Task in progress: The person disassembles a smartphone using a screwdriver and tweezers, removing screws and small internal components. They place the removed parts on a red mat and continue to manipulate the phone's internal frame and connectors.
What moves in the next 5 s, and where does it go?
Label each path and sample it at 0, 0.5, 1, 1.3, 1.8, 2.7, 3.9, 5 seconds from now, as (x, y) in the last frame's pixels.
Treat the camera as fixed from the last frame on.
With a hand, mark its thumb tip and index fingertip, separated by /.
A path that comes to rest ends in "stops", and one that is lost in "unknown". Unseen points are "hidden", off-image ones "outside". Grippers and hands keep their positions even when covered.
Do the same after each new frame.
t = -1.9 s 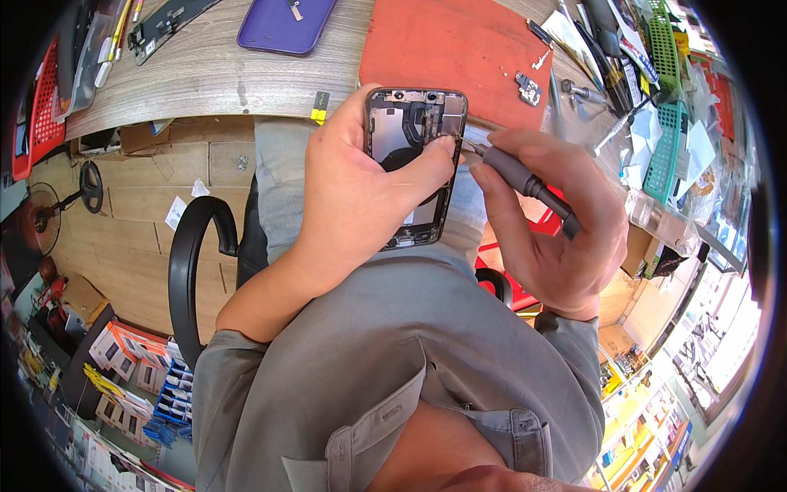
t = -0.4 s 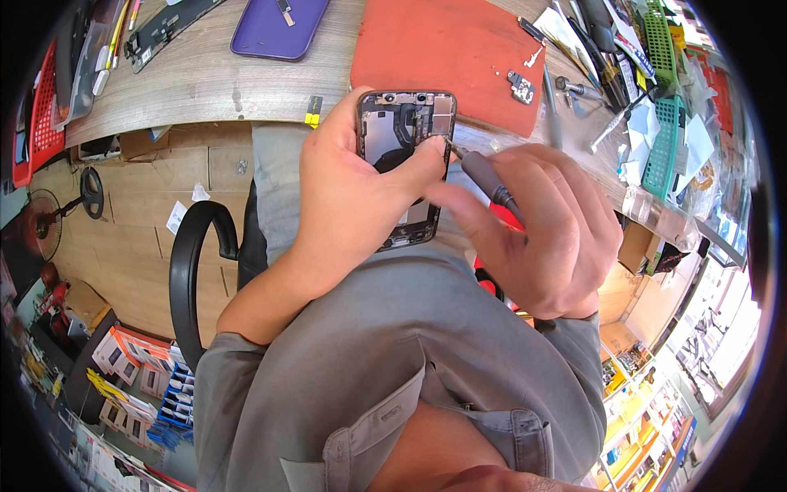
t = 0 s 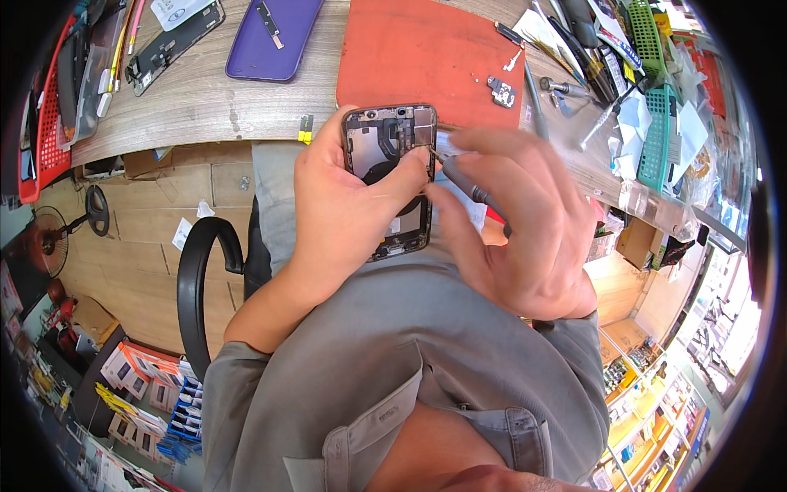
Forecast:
opened smartphone chassis: (389, 180) (396, 179) (395, 180) (398, 183) (393, 214) (390, 175) (389, 167) (386, 165)
gray precision screwdriver: (467, 182) (487, 170) (496, 181) (493, 184) (635, 115) (574, 125) (486, 276) (505, 269)
small black phone component: (508, 33) (508, 33) (508, 33) (508, 33) (508, 33) (493, 80) (403, 237) (405, 237)
left hand: (422, 152)/(403, 129) (426, 149)/(411, 122) (428, 152)/(411, 127) (431, 154)/(412, 129) (402, 205)/(396, 138) (373, 239)/(384, 114) (389, 235)/(381, 103) (397, 238)/(383, 102)
right hand: (434, 177)/(485, 142) (448, 167)/(486, 143) (439, 169)/(510, 135) (454, 168)/(507, 138) (601, 87)/(599, 65) (505, 105)/(505, 68) (435, 235)/(414, 222) (459, 223)/(429, 212)

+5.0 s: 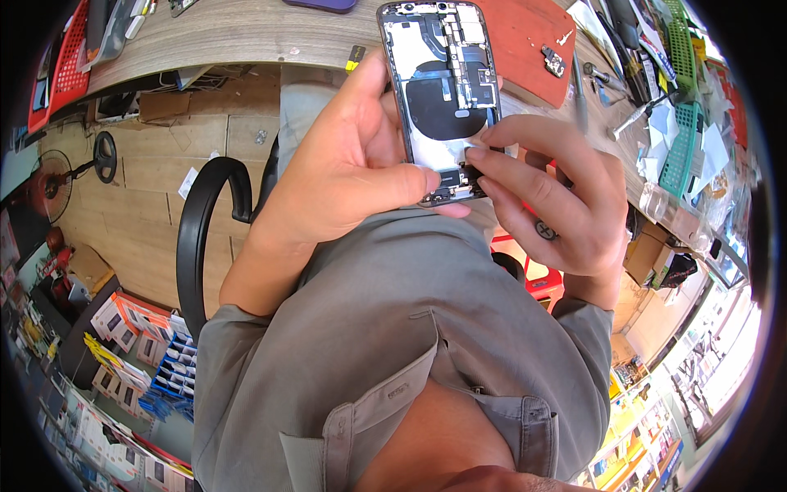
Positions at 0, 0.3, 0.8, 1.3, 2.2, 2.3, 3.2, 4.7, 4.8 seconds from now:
opened smartphone chassis: (440, 102) (440, 102) (444, 99) (442, 99) (444, 101) (444, 101) (447, 99) (463, 132) (473, 137)
gray precision screwdriver: (546, 228) (546, 233) (541, 247) hidden hidden hidden hidden (552, 287) (589, 263)
small black phone component: (450, 178) (448, 178) (458, 176) (458, 175) (458, 179) (458, 178) (467, 195) hidden hidden
left hand: (444, 176)/(443, 45) (442, 173)/(441, 42) (449, 172)/(450, 49) (440, 171)/(449, 44) (442, 170)/(444, 46) (439, 173)/(445, 48) (447, 196)/(416, 24) (446, 257)/(498, 189) (448, 246)/(498, 172)
right hand: (502, 178)/(479, 155) (506, 185)/(483, 163) (502, 193)/(477, 178) (502, 206)/(484, 183) (495, 207)/(482, 189) (496, 208)/(481, 190) (502, 209)/(492, 200) (499, 231)/(512, 215) (521, 217)/(573, 193)

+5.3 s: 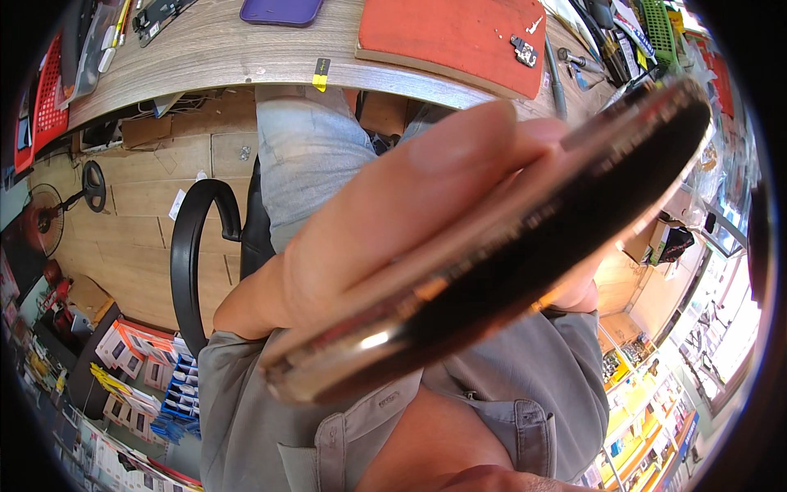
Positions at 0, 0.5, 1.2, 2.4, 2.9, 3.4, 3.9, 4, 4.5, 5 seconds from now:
opened smartphone chassis: (498, 252) (496, 238) (381, 100) (399, 61) (397, 53) (396, 54) (406, 55) stops
gray precision screwdriver: hidden hidden (587, 204) (571, 173) (534, 156) (543, 149) (547, 149) (547, 150) (549, 153) (554, 155)
left hand: (450, 235)/(493, 151) (457, 220)/(502, 136) (429, 207)/(365, 62) (431, 161)/outside (436, 151)/outside (430, 148)/outside (435, 149)/outside (433, 150)/outside (431, 152)/outside (440, 151)/outside
right hand: (466, 218)/(487, 157) (463, 216)/(490, 153) (525, 182)/(545, 121) (535, 191)/(539, 160) (500, 173)/(495, 142) (503, 164)/(498, 129) (503, 161)/(504, 125) (503, 164)/(504, 125) (505, 168)/(509, 130) (509, 169)/(513, 130)

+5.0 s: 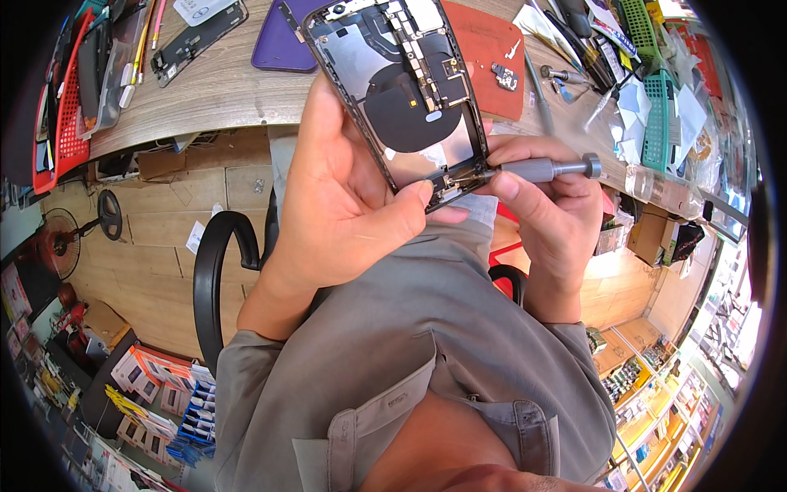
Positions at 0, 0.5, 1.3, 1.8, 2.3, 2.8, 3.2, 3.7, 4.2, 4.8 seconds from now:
opened smartphone chassis: (398, 96) (400, 93) (392, 99) (388, 105) (395, 107) (399, 106) (413, 94) (408, 97) (406, 93) (400, 29)
gray precision screwdriver: (535, 170) (537, 167) (521, 166) (514, 168) (514, 168) (513, 167) (538, 174) (536, 170) (534, 161) (602, 118)
left hand: (430, 177)/(380, 38) (430, 176)/(379, 34) (415, 180)/(369, 45) (422, 187)/(367, 53) (427, 186)/(371, 55) (430, 182)/(380, 55) (447, 177)/(393, 44) (436, 175)/(395, 40) (426, 164)/(399, 50) (393, 82)/outside
right hand: (496, 187)/(497, 152) (499, 185)/(500, 151) (477, 183)/(471, 153) (468, 184)/(460, 159) (468, 181)/(460, 158) (471, 182)/(464, 160) (491, 183)/(488, 159) (495, 181)/(495, 154) (496, 167)/(496, 147) (587, 102)/(599, 95)

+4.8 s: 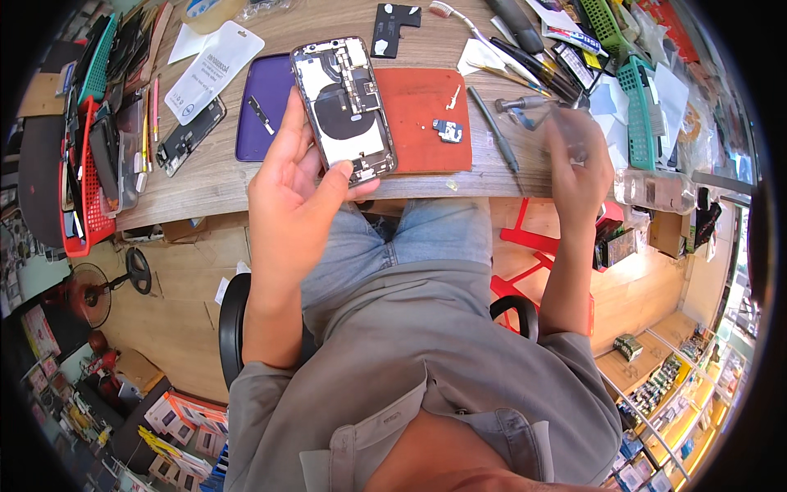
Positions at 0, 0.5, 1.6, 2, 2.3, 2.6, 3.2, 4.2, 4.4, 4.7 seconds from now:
gray precision screwdriver: (569, 135) (565, 135) (553, 133) (550, 125) (550, 125) (550, 125) (550, 125) (550, 125) (550, 125) hidden
left hand: (344, 164)/(302, 87) (328, 167)/(268, 98) (253, 172)/(229, 164) (264, 152)/(242, 141) (246, 232)/(237, 220) (268, 275)/(269, 267) (279, 287)/(272, 290) (344, 268)/(330, 277) (371, 202)/(361, 197) (413, 130)/(409, 119)
right hand: (553, 122)/(564, 110) (554, 124)/(562, 105) (550, 125)/(562, 121) (557, 183)/(568, 176) (518, 332)/(540, 327) (502, 358)/(524, 352) (510, 352)/(532, 345) (530, 206)/(540, 189) (530, 144)/(539, 126) (537, 125)/(545, 112)

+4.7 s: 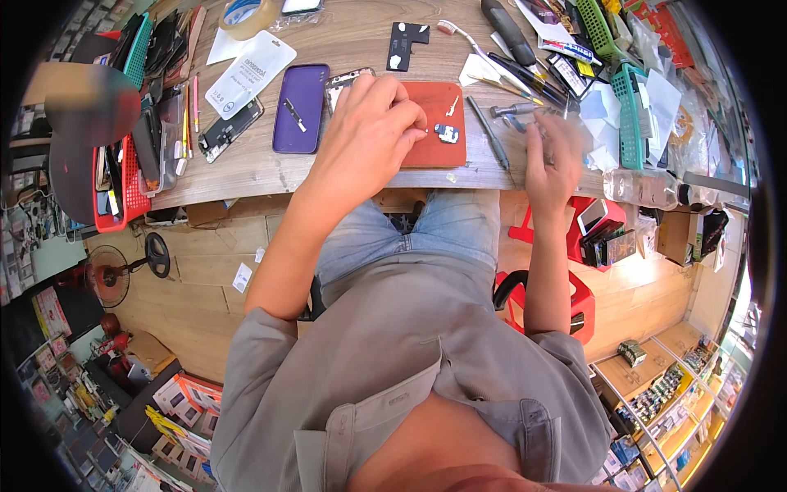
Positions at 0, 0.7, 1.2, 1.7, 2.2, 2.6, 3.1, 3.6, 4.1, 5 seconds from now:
tiny screw: (425, 130) (381, 137) (349, 143) (360, 150) (365, 155) (345, 145) (343, 162) (350, 165) stops
left hand: (420, 133)/(416, 124) (386, 107)/(380, 99) (342, 146)/(337, 139) (354, 157)/(349, 151) (364, 164)/(339, 125) (343, 154)/(315, 111) (340, 169)/(309, 121) (347, 172)/(319, 124) (341, 174)/(314, 127) (343, 177)/(310, 128)

